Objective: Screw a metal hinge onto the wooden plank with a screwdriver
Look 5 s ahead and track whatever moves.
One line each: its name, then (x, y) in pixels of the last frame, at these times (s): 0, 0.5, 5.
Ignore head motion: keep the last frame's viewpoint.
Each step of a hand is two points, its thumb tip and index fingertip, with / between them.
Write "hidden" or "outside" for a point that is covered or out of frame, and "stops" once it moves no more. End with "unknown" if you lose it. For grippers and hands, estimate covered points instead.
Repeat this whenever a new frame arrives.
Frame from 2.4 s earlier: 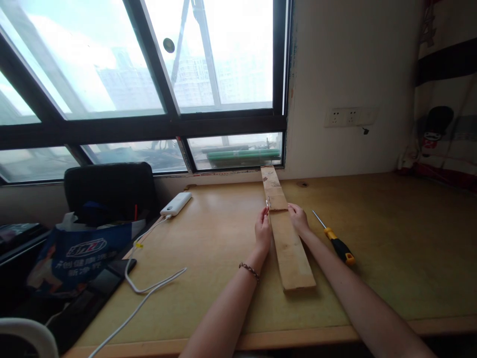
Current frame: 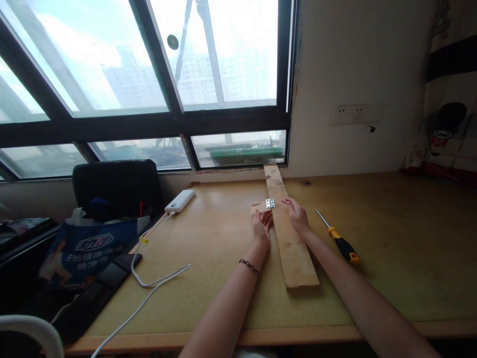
wooden plank with hinged block: (285, 225) (285, 225) (363, 172)
left hand: (257, 209)/(266, 209) (258, 211)/(265, 212) (379, 203)/(373, 196)
right hand: (289, 202)/(283, 200) (290, 203)/(284, 200) (374, 172)/(369, 180)

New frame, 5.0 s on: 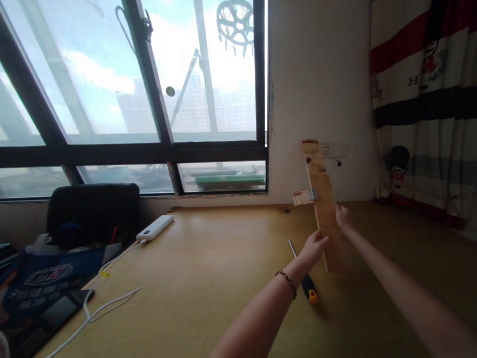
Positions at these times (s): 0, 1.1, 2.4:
yellow and black screwdriver: (305, 278) (305, 278) (310, 261)
left hand: (332, 238)/(331, 231) (254, 257)/(257, 250) (233, 256)/(239, 251)

